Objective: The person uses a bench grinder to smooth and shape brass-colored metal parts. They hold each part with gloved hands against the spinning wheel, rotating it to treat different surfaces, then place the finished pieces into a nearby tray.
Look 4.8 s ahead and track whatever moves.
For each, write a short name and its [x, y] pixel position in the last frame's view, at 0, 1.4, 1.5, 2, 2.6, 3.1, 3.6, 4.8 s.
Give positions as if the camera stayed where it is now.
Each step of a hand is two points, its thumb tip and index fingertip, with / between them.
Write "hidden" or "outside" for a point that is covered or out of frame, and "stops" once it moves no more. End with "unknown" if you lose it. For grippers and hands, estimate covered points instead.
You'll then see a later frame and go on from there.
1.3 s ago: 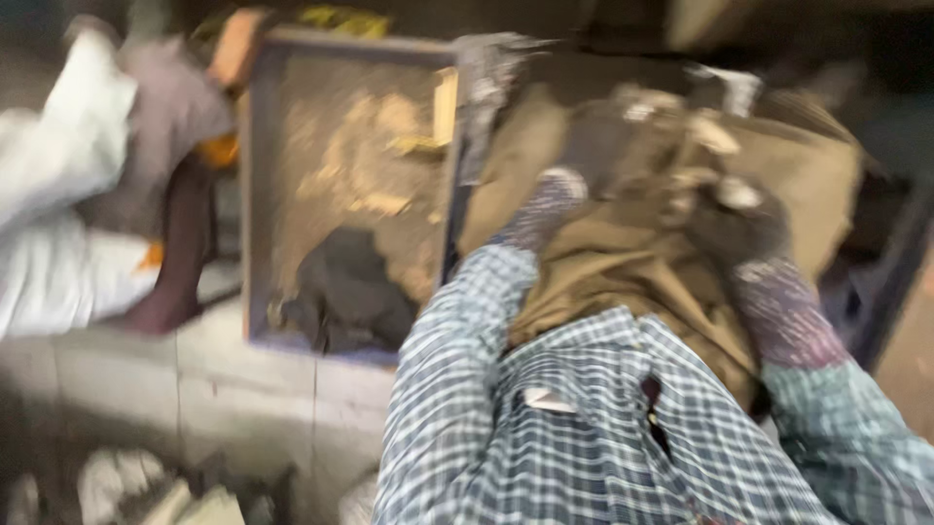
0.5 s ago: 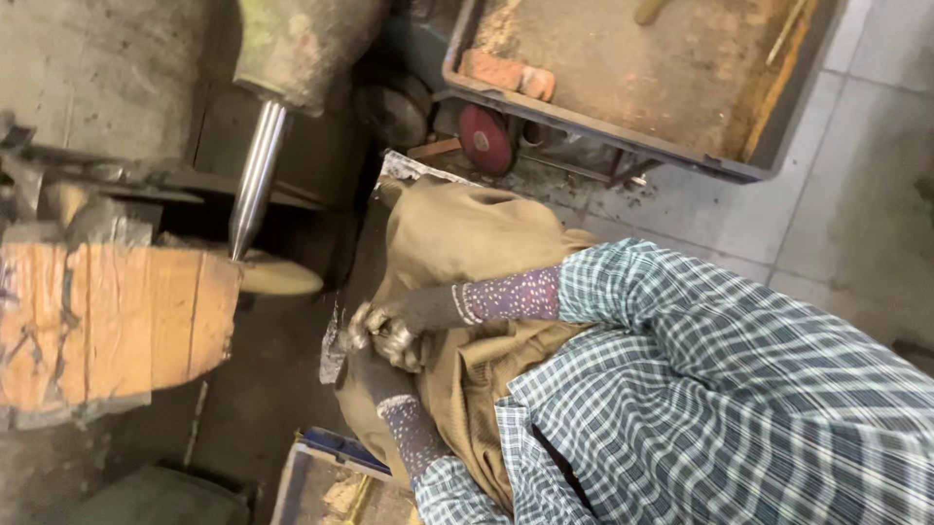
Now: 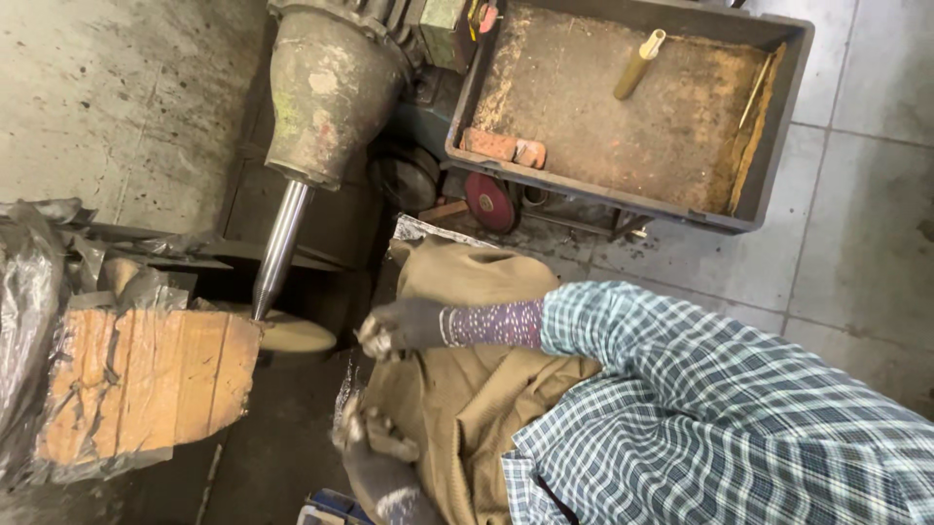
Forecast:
L-shaped brass spout: hidden outside outside [368, 495] [443, 396] [415, 373] [417, 363] [404, 354]
small grey rag: hidden hidden hidden outside [380, 439] [373, 378] [378, 350] [375, 346]
left hand: [372, 400]/[361, 386] outside outside outside [390, 430]/[376, 419] [379, 372]/[367, 364] [383, 351]/[370, 344] [379, 348]/[384, 335]
right hand: [370, 343]/[366, 339] [382, 361]/[374, 355] [381, 366]/[373, 359] [383, 459]/[375, 442] [423, 394]/[407, 381] [401, 379]/[388, 364] [396, 359]/[389, 347] [387, 358]/[387, 357]

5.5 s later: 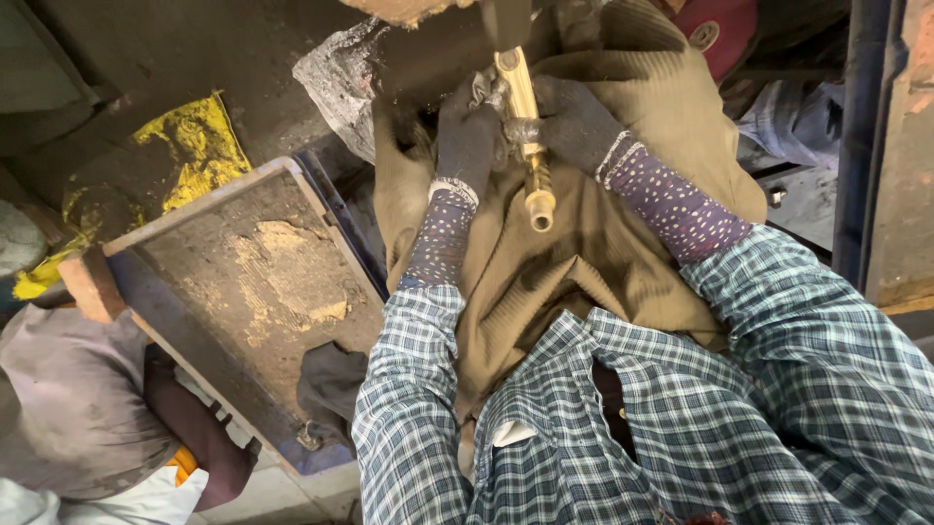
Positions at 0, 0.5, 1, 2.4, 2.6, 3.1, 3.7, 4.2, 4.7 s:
L-shaped brass spout: [533, 146] [527, 134] [541, 148] [515, 108] [514, 103] [557, 194] [548, 170] [548, 136] [547, 111]
small grey rag: [489, 92] [487, 88] [493, 100] hidden hidden [498, 142] [494, 124] [494, 117] [498, 118]
left hand: [486, 109]/[481, 78] [489, 103]/[496, 89] [496, 109]/[501, 88] [508, 101]/[504, 88] [508, 98]/[503, 83] [504, 147]/[500, 119] [499, 106]/[510, 90] [483, 90]/[506, 91] [485, 81]/[502, 74]
right hand: [511, 130]/[509, 112] [511, 126]/[509, 123] [518, 135]/[523, 117] [526, 89]/[512, 81] [527, 90]/[518, 82] [546, 182]/[534, 164] [538, 125]/[519, 127] [545, 108]/[529, 110] [546, 101]/[528, 101]

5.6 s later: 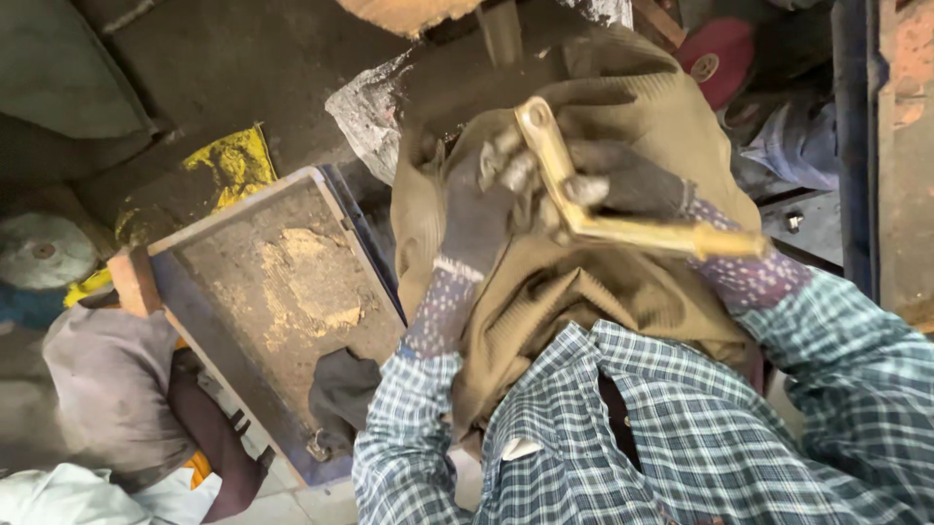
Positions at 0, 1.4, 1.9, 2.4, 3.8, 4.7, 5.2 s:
L-shaped brass spout: [581, 219] [525, 141] [493, 167] [535, 164] [541, 183] [556, 263] [565, 209]
small grey rag: [518, 172] hidden hidden [510, 111] [497, 139] [524, 228] [501, 163]
left hand: [518, 176]/[517, 153] [496, 143]/[496, 120] [505, 151]/[504, 130] [514, 131]/[517, 118] [500, 155]/[504, 124] [551, 219]/[542, 183] [527, 171]/[518, 131]
right hand: [570, 196]/[524, 170] [514, 164]/[505, 148] [482, 166]/[474, 154] [528, 146]/[544, 140] [522, 156]/[529, 135] [544, 219]/[532, 194] [526, 194]/[504, 170]

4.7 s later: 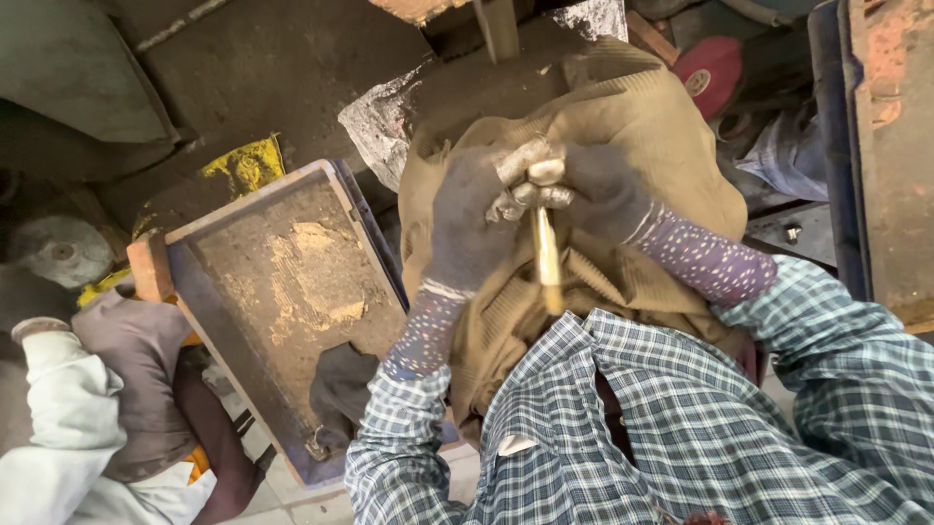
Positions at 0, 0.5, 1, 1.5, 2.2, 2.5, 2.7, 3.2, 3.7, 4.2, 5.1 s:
L-shaped brass spout: [543, 233] [555, 193] [541, 167] [535, 170] [535, 167] [585, 176] [613, 204] [614, 222] [573, 231] [575, 248] [573, 113]
small grey rag: [511, 197] [492, 149] [496, 118] [489, 105] [494, 100] [509, 123] [526, 171] [523, 197] [425, 166] [425, 166] [486, 143]
left hand: [536, 189]/[527, 152] [518, 157]/[508, 118] [514, 123]/[505, 103] [518, 107]/[514, 107] [522, 98]/[523, 102] [551, 149]/[529, 100] [575, 198]/[561, 128] [574, 220]/[563, 152] [449, 176]/[430, 161] [435, 180]/[429, 167] [476, 98]/[501, 106]
right hand: [531, 192]/[519, 169] [517, 179]/[496, 158] [510, 168]/[494, 136] [516, 152]/[510, 145] [502, 150]/[494, 130] [529, 172]/[515, 135] [543, 195]/[529, 160] [546, 219]/[523, 184] [544, 227]/[536, 206] [546, 252]/[534, 221] [578, 130]/[577, 94]

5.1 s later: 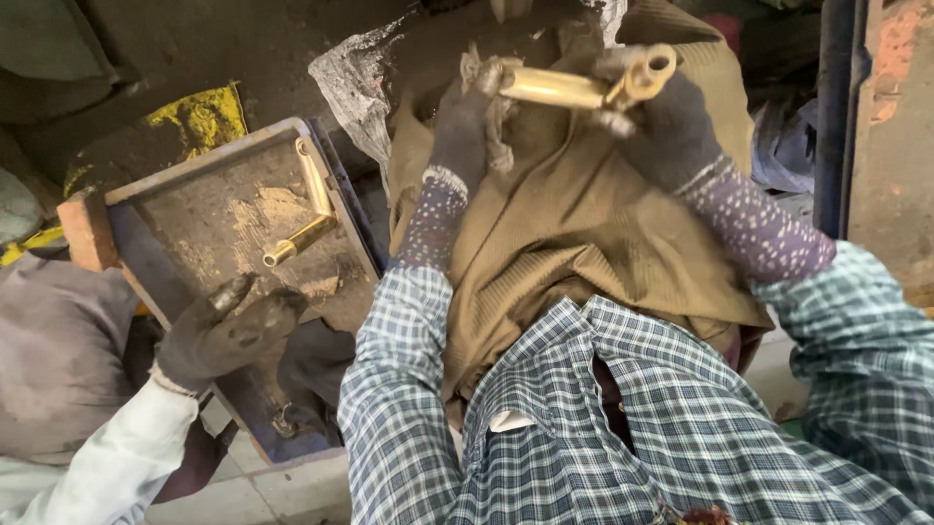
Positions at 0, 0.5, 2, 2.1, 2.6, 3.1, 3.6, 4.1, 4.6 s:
L-shaped brass spout: [595, 95] [578, 28] [583, 18] [588, 13] [585, 31] [609, 119] [633, 90] [535, 37] [533, 38]
small grey rag: [493, 120] [503, 84] [503, 83] [510, 82] [503, 94] [477, 184] [494, 205] [471, 133] [480, 128]
left hand: [488, 68]/[512, 77] [489, 32]/[511, 36] [482, 28]/[504, 34] [489, 25]/[511, 33] [482, 36]/[503, 47] [468, 133]/[484, 114] [474, 166]/[493, 140] [442, 85]/[444, 73] [444, 76]/[429, 65]
right hand: [599, 115]/[603, 74] [594, 28]/[620, 11] outside outside outside [613, 137]/[609, 87] [627, 133]/[641, 86] [548, 39]/[552, 11] [537, 35]/[558, 21]

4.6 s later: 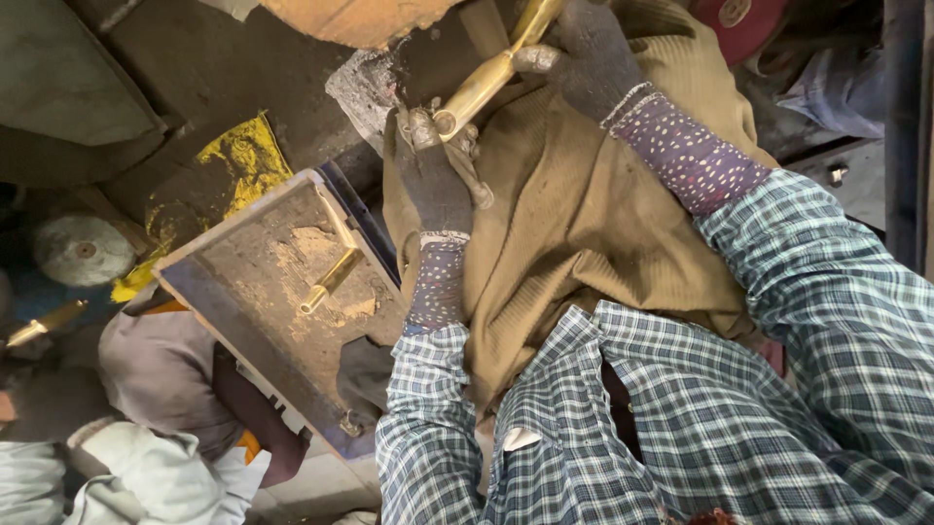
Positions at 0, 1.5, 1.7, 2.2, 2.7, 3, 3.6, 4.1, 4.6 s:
L-shaped brass spout: [508, 64] [517, 64] [513, 68] [530, 62] [560, 44] [529, 70] [537, 61] [566, 54] [608, 155]
small grey rag: [467, 163] [471, 152] [466, 158] [479, 148] [500, 133] [470, 157] [480, 144] [496, 135] [475, 251]
left hand: [420, 124]/[409, 107] [424, 107]/[447, 105] [420, 114]/[430, 105] [435, 98]/[454, 94] [457, 79]/[480, 85] [425, 93]/[447, 106] [429, 112]/[458, 110] [461, 73]/[486, 82] [437, 209]/[454, 181]
right hand: [512, 60]/[535, 38] [542, 25]/[548, 19] [545, 26]/[547, 18] [567, 12]/[563, 5] [576, 4]/outside [556, 25]/[555, 4] [567, 4]/outside [578, 8]/[588, 2] [659, 187]/[631, 135]

